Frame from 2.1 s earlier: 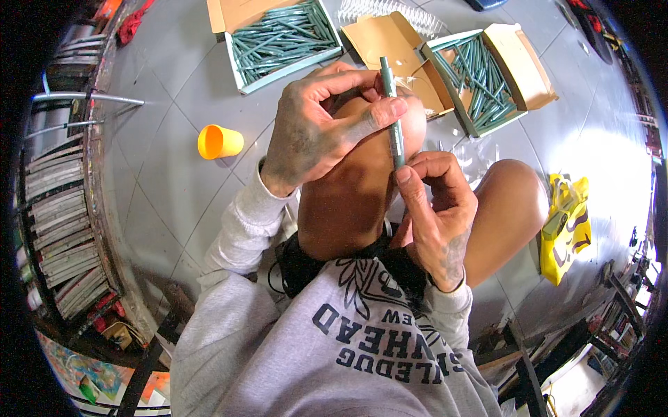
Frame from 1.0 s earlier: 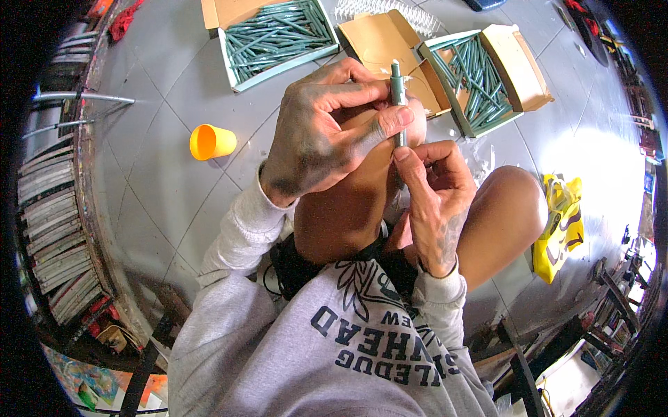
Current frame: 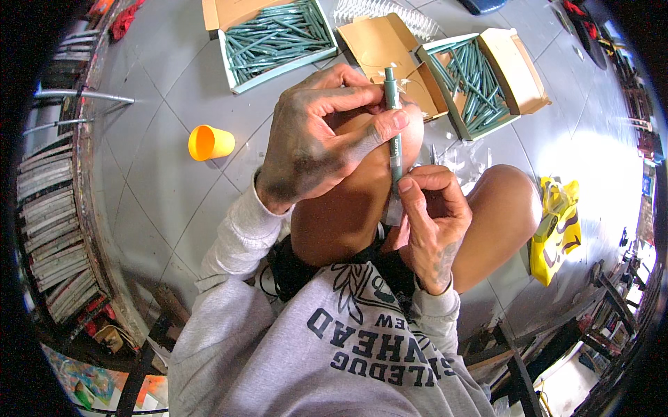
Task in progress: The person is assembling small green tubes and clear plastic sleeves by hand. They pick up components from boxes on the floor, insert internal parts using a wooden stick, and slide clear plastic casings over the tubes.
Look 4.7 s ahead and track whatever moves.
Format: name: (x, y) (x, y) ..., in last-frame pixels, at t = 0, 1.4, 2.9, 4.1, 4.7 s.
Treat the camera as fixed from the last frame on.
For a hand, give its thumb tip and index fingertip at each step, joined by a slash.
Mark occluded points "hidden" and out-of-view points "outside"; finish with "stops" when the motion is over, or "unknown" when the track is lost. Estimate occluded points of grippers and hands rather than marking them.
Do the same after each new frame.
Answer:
green pen with white lettering: (395, 133) (394, 137) (491, 88) hidden hidden
clear plastic sleeve: (396, 151) (395, 154) (491, 96) hidden hidden
left hand: (400, 124)/(393, 108) (398, 123)/(389, 109) (510, 50)/(491, 51) unknown
right hand: (404, 182)/(410, 188) (405, 199)/(411, 201) (502, 120)/(512, 109) unknown

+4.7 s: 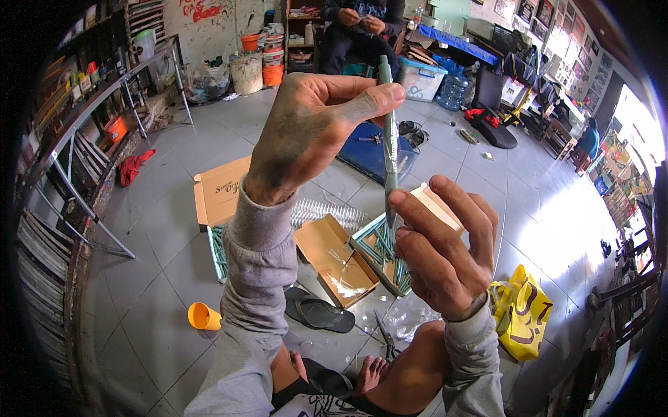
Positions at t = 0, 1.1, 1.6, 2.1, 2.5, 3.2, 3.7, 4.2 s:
green pen with white lettering: (390, 145) (384, 140) (382, 138) (381, 137) (387, 137) (429, 156) (433, 159) (409, 164)
clear plastic sleeve: (390, 148) (384, 143) (382, 144) (382, 144) (387, 146) (429, 166) (434, 170) (410, 174)
left hand: (402, 92)/(399, 99) (391, 92)/(388, 89) (390, 88)/(388, 86) (388, 89)/(386, 85) (403, 108)/(398, 103) (446, 139)/(436, 123) (443, 142)/(432, 134) (414, 145)/(401, 137)
right hand: (396, 233)/(406, 233) (386, 254)/(398, 248) (379, 264)/(393, 255) (379, 267)/(392, 263) (427, 198)/(412, 199) (434, 194)/(402, 186) (433, 217)/(406, 175) (416, 227)/(389, 200)

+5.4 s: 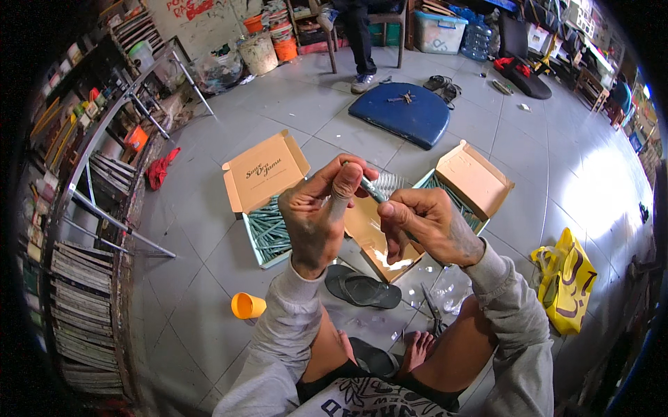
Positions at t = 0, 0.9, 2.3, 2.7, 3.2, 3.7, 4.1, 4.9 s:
green pen with white lettering: (373, 191) (386, 219) (387, 215) (386, 210) (394, 212) (410, 216) (418, 238) (410, 238)
clear plastic sleeve: (373, 191) (384, 217) (387, 215) (386, 210) (394, 212) (408, 215) (415, 231) (404, 226)
left hand: (353, 167)/(364, 168) (361, 182)/(367, 187) (384, 209)/(381, 209) (383, 208)/(388, 188) (394, 214)/(390, 198) (399, 208)/(396, 195) (407, 216)/(402, 201) (388, 191)/(388, 187)
right hand: (384, 207)/(378, 226) (400, 245)/(374, 213) (402, 221)/(399, 213) (401, 227)/(400, 210) (409, 233)/(408, 212) (429, 222)/(435, 198) (426, 229)/(432, 215) (422, 230)/(431, 211)

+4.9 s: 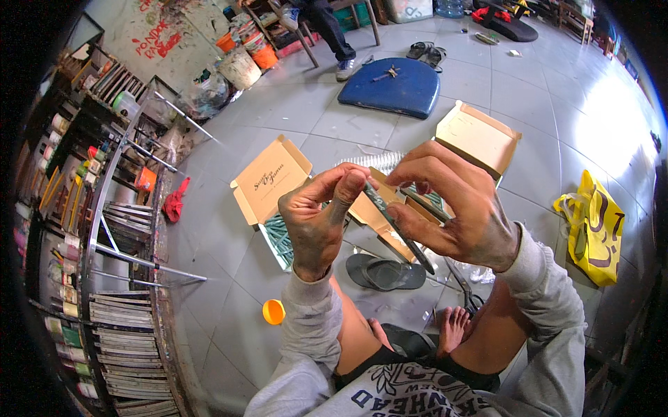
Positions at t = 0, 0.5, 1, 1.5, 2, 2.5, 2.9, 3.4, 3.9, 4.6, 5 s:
green pen with white lettering: (392, 219) (402, 223) (369, 197) (314, 197) (271, 265) (365, 262) (369, 255) (387, 251) (399, 247) (402, 226) (406, 225)
clear plastic sleeve: (383, 207) (393, 213) (375, 202) (393, 245) (505, 260) hidden hidden hidden hidden hidden hidden
thin wooden stick: hidden hidden hidden hidden hidden hidden hidden hidden (439, 224) (443, 236) (446, 243)
left hand: (359, 176)/(363, 171) (367, 175)/(375, 168) (323, 158)/(337, 153) (270, 167)/(281, 158) (237, 204)/(252, 202) (340, 219)/(347, 218) (349, 214)/(358, 212) (362, 201)/(374, 200) (369, 192)/(384, 183) (394, 205)/(418, 219) (396, 204)/(420, 222)
right hand: (402, 208)/(404, 186) (399, 209)/(396, 192) (406, 232)/(402, 219) (424, 272)/(427, 263) (506, 256)/(513, 258) (454, 296)/(459, 291) (429, 310)/(437, 305) (453, 262)/(456, 258) (441, 222)/(431, 225) (447, 251)/(427, 247) (446, 250)/(446, 237)

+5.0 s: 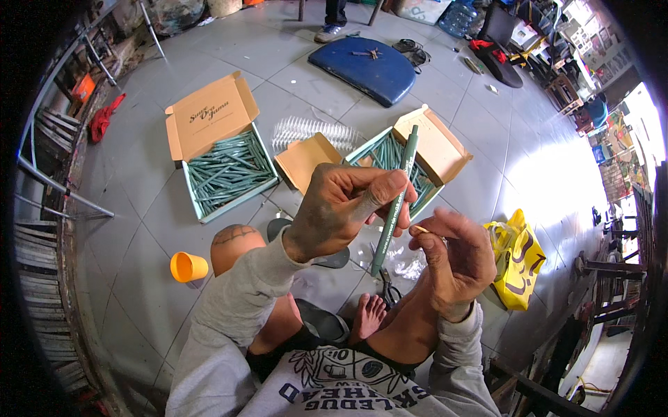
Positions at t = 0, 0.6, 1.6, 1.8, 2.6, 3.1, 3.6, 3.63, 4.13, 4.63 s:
green pen with white lettering: (397, 202) (400, 205) (397, 205) (397, 202) (398, 196) (398, 186) (395, 184) stops
thin wooden stick: (426, 231) (412, 234) (409, 233) (408, 230) (462, 225) (440, 226) (435, 225) (435, 224) (431, 224) (430, 223)
left hand: (400, 176)/(407, 203) (404, 185)/(408, 209) (401, 182)/(406, 206) (400, 178)/(406, 203) (397, 168)/(406, 195) (394, 170)/(409, 187) (393, 171)/(408, 182) (393, 170)/(407, 183) (390, 167)/(404, 186) (392, 172)/(404, 186)
right hand: (423, 238)/(429, 225) (414, 238)/(422, 227) (413, 235)/(419, 226) (415, 231)/(422, 221) (479, 223)/(472, 213) (445, 226)/(458, 218) (436, 223)/(451, 217) (436, 222)/(451, 217) stops

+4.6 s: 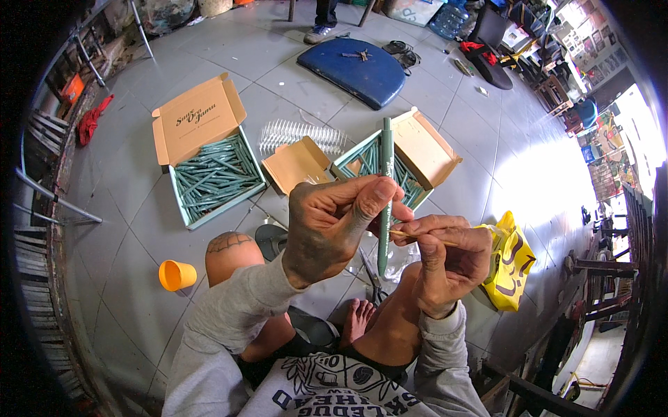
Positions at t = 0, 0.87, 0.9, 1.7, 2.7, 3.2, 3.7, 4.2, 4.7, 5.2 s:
green pen with white lettering: (386, 198) (254, 123) (229, 126) hidden hidden hidden hidden hidden hidden hidden
thin wooden stick: (423, 238) (469, 210) (473, 210) hidden hidden hidden hidden hidden hidden hidden
green pen: hidden hidden hidden hidden (332, 249) (292, 279) hidden hidden hidden hidden
left hand: (385, 187)/(396, 200) (247, 106)/(273, 111) (218, 103)/(242, 106) (173, 339)/(178, 339) (260, 239)/(269, 243) (289, 275)/(276, 287) (283, 296)/(268, 312) (282, 320)/(273, 337) (243, 361)/(242, 378) (222, 409)/outside
right hand: (426, 236)/(439, 231) (492, 212)/(481, 208) (496, 210)/(483, 205) (397, 280)/(400, 278) (349, 246)/(345, 240) (312, 283)/(314, 279) (341, 318)/(347, 309) (350, 322)/(356, 307) stops

